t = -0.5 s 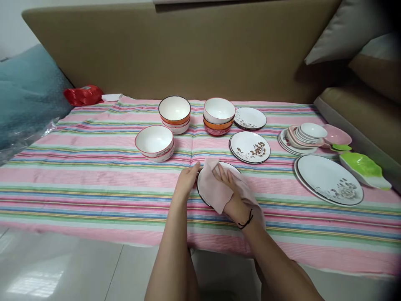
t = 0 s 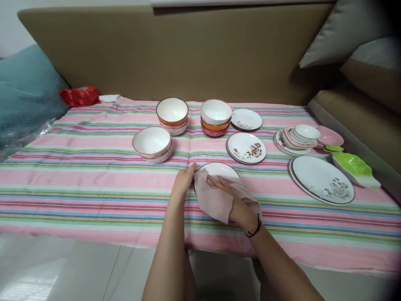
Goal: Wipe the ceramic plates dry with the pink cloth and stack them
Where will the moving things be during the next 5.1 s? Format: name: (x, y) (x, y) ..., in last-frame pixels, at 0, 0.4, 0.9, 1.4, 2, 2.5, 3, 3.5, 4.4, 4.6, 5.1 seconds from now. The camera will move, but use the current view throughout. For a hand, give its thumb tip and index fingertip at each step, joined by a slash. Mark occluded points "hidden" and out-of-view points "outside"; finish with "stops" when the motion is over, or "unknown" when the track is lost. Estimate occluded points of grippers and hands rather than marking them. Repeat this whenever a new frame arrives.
pink cloth: (219, 197) (221, 192) (223, 192) (231, 194) (223, 185) (226, 184) (230, 184) (223, 179) (224, 196) (223, 197) (221, 193)
left hand: (198, 162)/(201, 175) (207, 171)/(203, 175) (198, 169)/(196, 171) (201, 179)/(198, 176) (203, 170)/(199, 167) (215, 179)/(217, 177) (213, 170)/(212, 169) (208, 166)/(208, 166) (197, 161)/(206, 178) (205, 168)/(201, 165) (193, 165)/(199, 160)

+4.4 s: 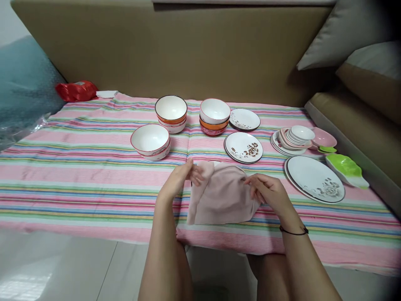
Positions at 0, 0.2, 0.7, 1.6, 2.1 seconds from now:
left hand: (195, 159)/(203, 176) (202, 166)/(199, 164) (191, 164)/(196, 158) (187, 166)/(194, 158) (209, 164)/(214, 155)
right hand: (250, 179)/(245, 186) (235, 177)/(231, 178) (217, 185)/(210, 178) (201, 189)/(203, 172) (203, 188)/(201, 174)

